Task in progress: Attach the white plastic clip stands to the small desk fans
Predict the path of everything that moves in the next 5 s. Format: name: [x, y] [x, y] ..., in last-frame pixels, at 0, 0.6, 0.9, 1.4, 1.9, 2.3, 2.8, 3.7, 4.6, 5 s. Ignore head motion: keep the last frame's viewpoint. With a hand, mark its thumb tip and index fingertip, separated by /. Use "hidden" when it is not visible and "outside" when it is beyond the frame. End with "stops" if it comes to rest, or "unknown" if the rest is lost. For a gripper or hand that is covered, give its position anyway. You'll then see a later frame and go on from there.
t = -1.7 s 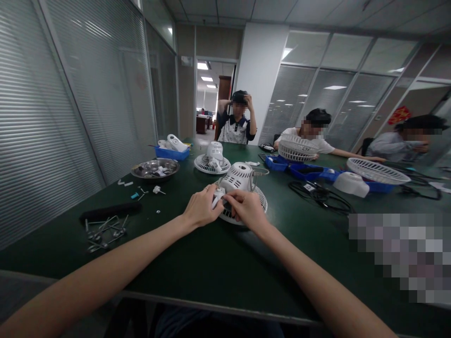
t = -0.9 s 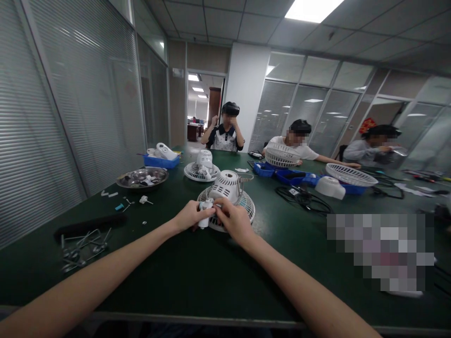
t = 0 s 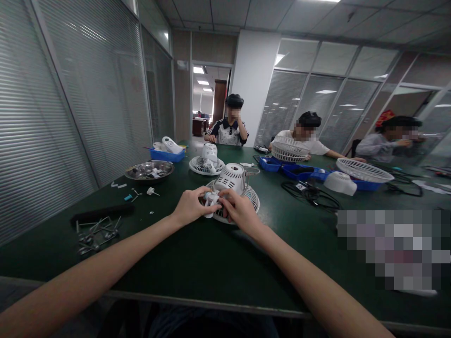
left hand: [220, 207]/[214, 195] [217, 201]/[212, 191] [216, 198]/[210, 184] [214, 200]/[209, 198] [214, 200]/[210, 193] [214, 202]/[210, 199] [218, 207]/[215, 207] [208, 195]/[209, 193] [212, 194]/[211, 208] [210, 199]/[213, 196]

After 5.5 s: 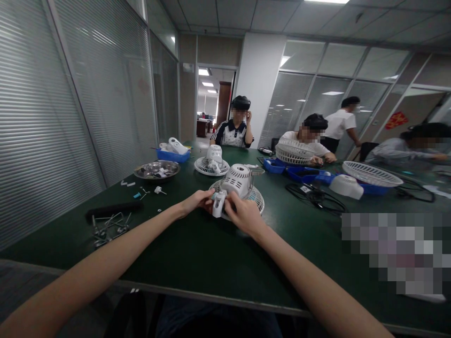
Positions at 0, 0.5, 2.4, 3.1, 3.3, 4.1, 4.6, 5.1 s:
small white desk fan: [237, 189] [237, 189] [266, 172] [248, 157] stops
white plastic clip stand: hidden hidden [219, 168] [219, 168] [220, 168] [221, 166] [236, 173] [256, 184]
left hand: [216, 190]/[208, 204] [218, 192]/[220, 201] [213, 194]/[209, 203] [218, 170]/[216, 162] [224, 171]/[224, 166] [215, 170]/[216, 171] [217, 166]/[216, 166] [228, 157]/[223, 169]
right hand: [226, 203]/[227, 202] [227, 202]/[228, 201] [264, 188]/[267, 176] [239, 166]/[243, 160] [218, 163]/[221, 157] [223, 168]/[223, 162] [232, 174]/[235, 169] [251, 183]/[252, 184]

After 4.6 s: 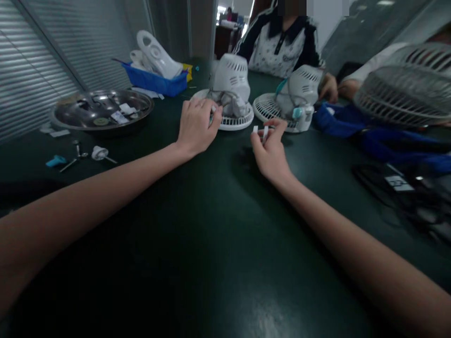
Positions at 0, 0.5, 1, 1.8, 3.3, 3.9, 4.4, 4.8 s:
small white desk fan: [227, 94] [229, 88] [237, 94] [259, 156] [249, 194] stops
white plastic clip stand: [265, 134] [322, 188] [348, 231] [340, 254] hidden hidden hidden hidden
left hand: [223, 110]/[222, 109] [254, 89]/[236, 119] [239, 115]/[223, 130] [259, 183]/[224, 195] unknown
right hand: [255, 134]/[263, 121] [303, 177]/[300, 174] [343, 206]/[316, 199] [325, 242]/[307, 221] outside/[317, 324] unknown

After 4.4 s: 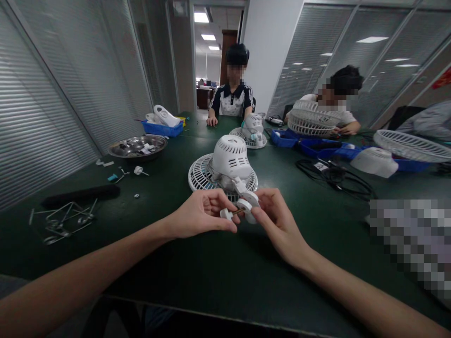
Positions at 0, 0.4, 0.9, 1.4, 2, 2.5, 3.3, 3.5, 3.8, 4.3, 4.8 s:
white plastic clip stand: [248, 207] [247, 208] [243, 213] [241, 215] [244, 217] [245, 223] [248, 241] [244, 237] [245, 232] [246, 231] [246, 228]
white knob bolt: [227, 215] [228, 207] [229, 209] [229, 204] [233, 202] [234, 211] hidden hidden hidden hidden hidden
left hand: [234, 232]/[233, 212] [237, 222]/[234, 204] [238, 224]/[227, 208] [235, 217]/[231, 202] [232, 215]/[238, 197] [235, 225]/[248, 202] [247, 239]/[253, 223] [246, 241]/[253, 221] [241, 234]/[249, 216] stops
right hand: [253, 209]/[253, 200] [247, 213]/[247, 197] [243, 218]/[246, 203] [243, 209]/[242, 203] [248, 203]/[235, 203] [247, 202]/[232, 211] [245, 224]/[239, 220] [245, 220]/[240, 215] [249, 219]/[241, 215] [248, 223]/[237, 216] [250, 223]/[238, 214]

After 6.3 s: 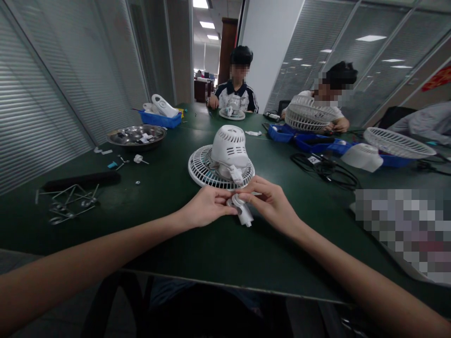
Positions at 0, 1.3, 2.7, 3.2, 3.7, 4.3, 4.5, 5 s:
white plastic clip stand: [243, 210] [244, 210] [241, 220] [244, 214] [247, 208] [255, 189] [266, 178] [261, 183]
left hand: [241, 216]/[245, 202] [242, 213]/[248, 206] [239, 218]/[247, 213] unknown

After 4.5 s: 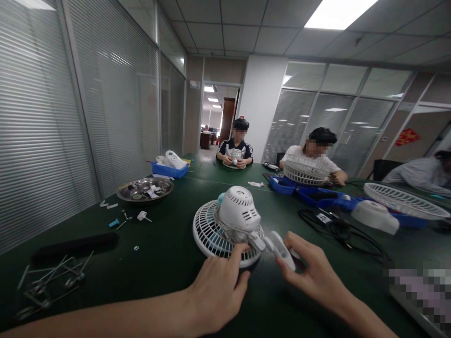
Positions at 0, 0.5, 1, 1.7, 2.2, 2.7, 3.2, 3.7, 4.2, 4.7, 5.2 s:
small white desk fan: [232, 223] [231, 225] [230, 225] [231, 224] [228, 213] [231, 219] stops
white plastic clip stand: [280, 252] [276, 259] [267, 251] [267, 246] [272, 249] [275, 241] [271, 243] [271, 241] [270, 243] [272, 242] [269, 247]
left hand: [247, 276]/[250, 253] [245, 271]/[253, 247] [246, 271]/[251, 244] [238, 309]/[253, 315] [262, 251]/[273, 231] [268, 237]/[274, 227] [262, 234]/[273, 226] [266, 239]/[272, 225] [264, 238]/[272, 226] [262, 238]/[273, 230] [261, 240]/[268, 229]
right hand: [278, 259]/[287, 264] [275, 272]/[283, 272] [263, 261]/[269, 260] [267, 257]/[270, 255] [267, 256]/[272, 256] [292, 244]/[279, 235] [271, 260]/[266, 251] [263, 253]/[277, 221] [257, 252]/[268, 220] [264, 243]/[271, 228] [258, 254]/[270, 226]

